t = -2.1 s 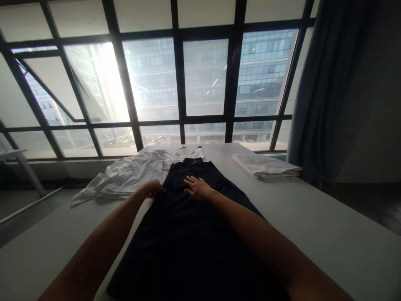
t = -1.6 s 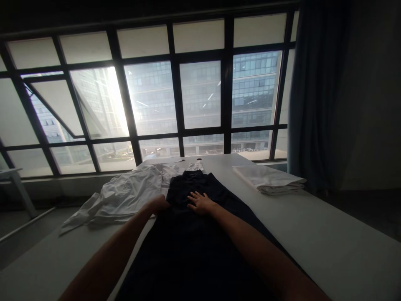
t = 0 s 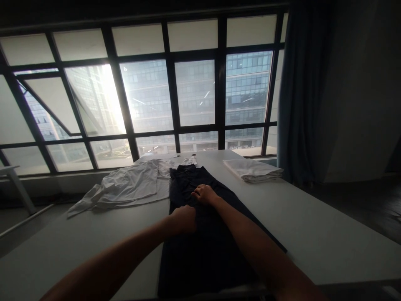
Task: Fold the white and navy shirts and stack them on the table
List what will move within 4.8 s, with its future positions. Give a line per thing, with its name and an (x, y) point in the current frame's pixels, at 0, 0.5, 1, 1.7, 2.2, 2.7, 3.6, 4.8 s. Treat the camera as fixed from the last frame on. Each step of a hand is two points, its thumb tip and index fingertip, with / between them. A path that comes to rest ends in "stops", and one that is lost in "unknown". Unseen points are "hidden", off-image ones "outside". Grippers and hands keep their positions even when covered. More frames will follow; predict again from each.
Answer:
navy shirt: (202, 219) (200, 218) (200, 218) (200, 212) (199, 212) (200, 204) (198, 202) (204, 208)
left hand: (192, 227)/(193, 227) (192, 201)/(190, 208) (185, 202)/(184, 193) (197, 216)/(194, 204) (179, 175)/(178, 183) unknown
right hand: (191, 193)/(194, 193) (189, 199)/(186, 194) (189, 201)/(186, 196) (186, 191)/(186, 185) (202, 175)/(203, 175) (208, 173)/(210, 173) (205, 169)/(207, 167) (225, 188)/(229, 187)

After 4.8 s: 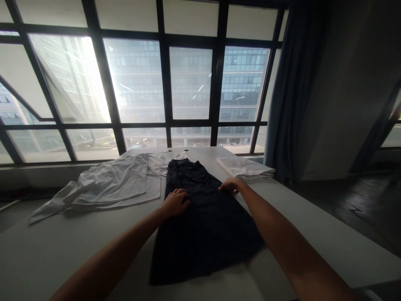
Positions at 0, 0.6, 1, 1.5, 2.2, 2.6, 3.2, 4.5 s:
navy shirt: (199, 211) (189, 212) (189, 214) (189, 214) (189, 214) (186, 209) (185, 201) (186, 206)
left hand: (189, 201)/(189, 197) (184, 196)/(188, 194) (186, 196)/(190, 195) (196, 222)/(194, 202) (202, 259)/(208, 235) (198, 218)/(201, 204) (198, 215)/(202, 202) (199, 215)/(203, 201)
right hand: (219, 187)/(224, 187) (193, 202)/(191, 202) (189, 206)/(187, 205) (199, 211)/(197, 197) (193, 187)/(193, 183) (189, 179)/(191, 178) (191, 166)/(193, 165) (193, 163)/(193, 160)

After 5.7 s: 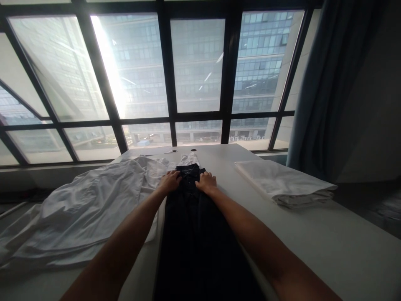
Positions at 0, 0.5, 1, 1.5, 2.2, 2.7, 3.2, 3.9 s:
navy shirt: (194, 234) (192, 239) (192, 239) (194, 239) (194, 239) (194, 239) (199, 243) (202, 249)
left hand: (180, 178)/(180, 174) (173, 174)/(174, 171) (193, 179)/(196, 177) (181, 180)/(177, 174) (182, 190)/(180, 183) (189, 248)/(187, 222) outside outside
right hand: (197, 181)/(200, 178) (203, 177)/(199, 175) (202, 176)/(199, 171) (194, 180)/(196, 175) (200, 192)/(201, 184) (207, 228)/(203, 209) (270, 299)/(236, 273) outside

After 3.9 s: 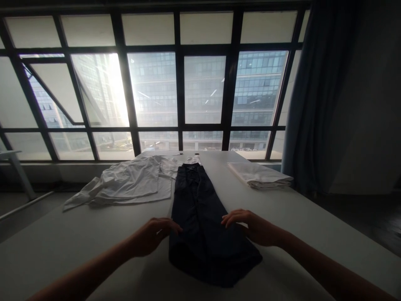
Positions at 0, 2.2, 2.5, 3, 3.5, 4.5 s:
navy shirt: (199, 213) (195, 196) (194, 195) (194, 193) (196, 200) (197, 206)
left hand: (173, 230)/(180, 235) (181, 169)/(178, 168) (180, 169)/(178, 165) (184, 181)/(178, 178) (173, 192)/(178, 188) (199, 219)/(200, 203)
right hand: (232, 227)/(224, 231) (206, 171)/(209, 169) (206, 172)/(206, 166) (205, 180)/(211, 178) (207, 208)/(211, 204) (182, 188)/(179, 183)

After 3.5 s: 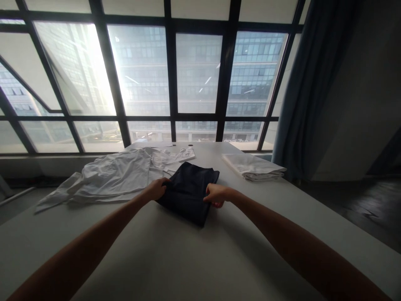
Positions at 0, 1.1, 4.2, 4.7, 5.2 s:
navy shirt: (189, 192) (187, 195) (244, 146) (247, 161) (251, 164)
left hand: (165, 187)/(170, 182) (193, 216)/(194, 198) (167, 192)/(169, 194) (167, 193)/(169, 194) (160, 189)/(160, 186)
right hand: (201, 203)/(205, 198) (174, 182)/(172, 177) (258, 144)/(261, 143) (258, 160)/(260, 159) (242, 168)/(245, 165)

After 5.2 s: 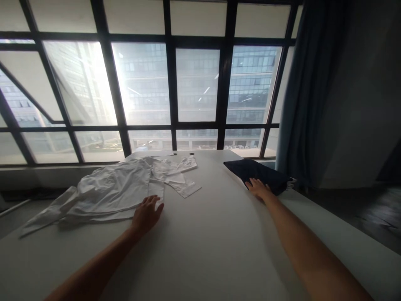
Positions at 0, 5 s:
white long-sleeved shirt: (113, 190) (195, 221)
right hand: (247, 179)/(250, 175) (288, 184)/(290, 182)

